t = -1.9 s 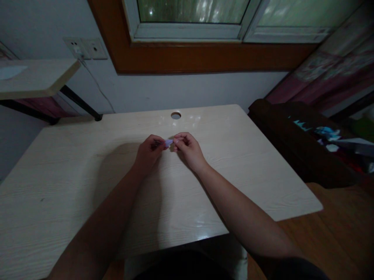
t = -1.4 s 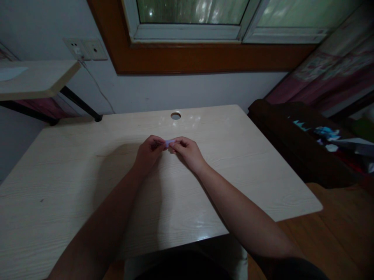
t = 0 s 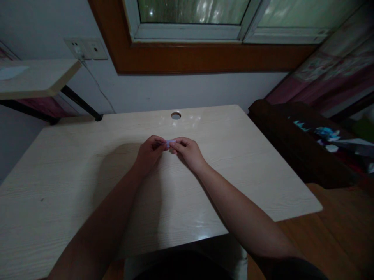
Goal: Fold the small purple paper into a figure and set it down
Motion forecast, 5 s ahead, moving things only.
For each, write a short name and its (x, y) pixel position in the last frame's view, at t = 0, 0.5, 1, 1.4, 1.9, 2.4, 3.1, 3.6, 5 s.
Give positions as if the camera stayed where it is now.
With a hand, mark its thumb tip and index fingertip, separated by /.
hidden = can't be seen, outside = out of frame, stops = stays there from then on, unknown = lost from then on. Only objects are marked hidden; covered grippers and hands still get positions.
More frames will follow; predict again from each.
left hand: (168, 146)/(164, 143) (166, 144)/(163, 142) (167, 146)/(165, 142) (169, 148)/(167, 144) (170, 150)/(168, 147) (168, 150)/(167, 144) (169, 150)/(167, 143) (169, 148)/(167, 142) (169, 147)/(165, 135)
right hand: (170, 143)/(170, 144) (175, 141)/(172, 143) (171, 144)/(171, 144) (171, 146)/(170, 147) (172, 152)/(171, 151) (175, 152)/(172, 150) (173, 148)/(171, 147) stops

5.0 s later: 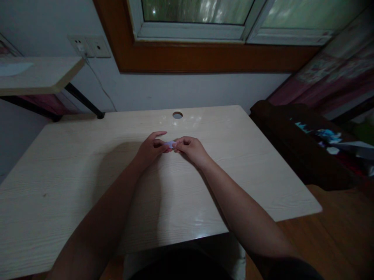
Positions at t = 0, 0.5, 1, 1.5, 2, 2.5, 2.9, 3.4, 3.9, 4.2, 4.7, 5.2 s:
left hand: (170, 146)/(166, 134) (171, 147)/(169, 140) (170, 147)/(166, 138) (167, 145)/(163, 136) (169, 145)/(166, 137) (169, 145)/(165, 137) (167, 145)/(165, 137) (167, 144)/(164, 135) (167, 143)/(164, 134) (165, 141)/(161, 133) (163, 138)/(159, 132) (160, 135)/(158, 129)

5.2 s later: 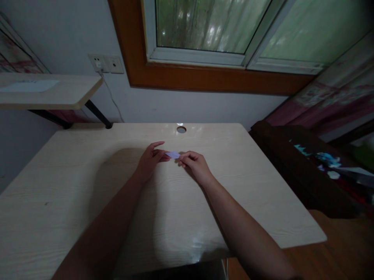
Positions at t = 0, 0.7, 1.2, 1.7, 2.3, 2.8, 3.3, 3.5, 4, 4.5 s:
left hand: (165, 151)/(163, 144) (170, 159)/(169, 154) (172, 161)/(171, 153) (172, 161)/(171, 153) (172, 161)/(170, 153) (170, 159)/(167, 151) (171, 159)/(168, 151) (171, 159)/(167, 149) (173, 161)/(170, 152) (171, 160)/(168, 149)
right hand: (181, 158)/(179, 159) (178, 160)/(175, 161) (175, 162)/(175, 164) (175, 162)/(174, 164) (175, 163)/(175, 166) (177, 161)/(176, 163) (178, 162)/(177, 163) (178, 161)/(177, 163) (175, 164)/(176, 167) (178, 164)/(175, 165)

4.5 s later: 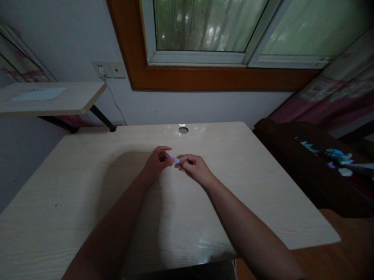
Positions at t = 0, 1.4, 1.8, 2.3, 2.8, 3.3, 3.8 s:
small purple folded paper: (176, 161) (176, 159) (176, 163) (176, 159) (175, 156) (176, 152) (172, 154)
left hand: (174, 160)/(171, 150) (175, 162)/(173, 152) (176, 163)/(175, 154) (173, 159)/(170, 150) (167, 153)/(164, 146) (168, 154)/(167, 157) (171, 154)/(172, 160)
right hand: (182, 165)/(179, 166) (182, 163)/(180, 165) (180, 164)/(178, 164) (183, 162)/(180, 162) (183, 158)/(182, 159) (184, 154)/(183, 154) (180, 163)/(175, 163)

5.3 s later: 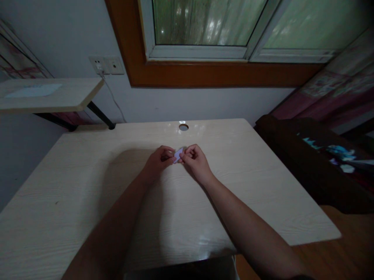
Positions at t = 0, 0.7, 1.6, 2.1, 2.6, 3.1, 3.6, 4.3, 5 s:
right hand: (181, 154)/(188, 154) (178, 159)/(176, 156) (179, 158)/(177, 157) stops

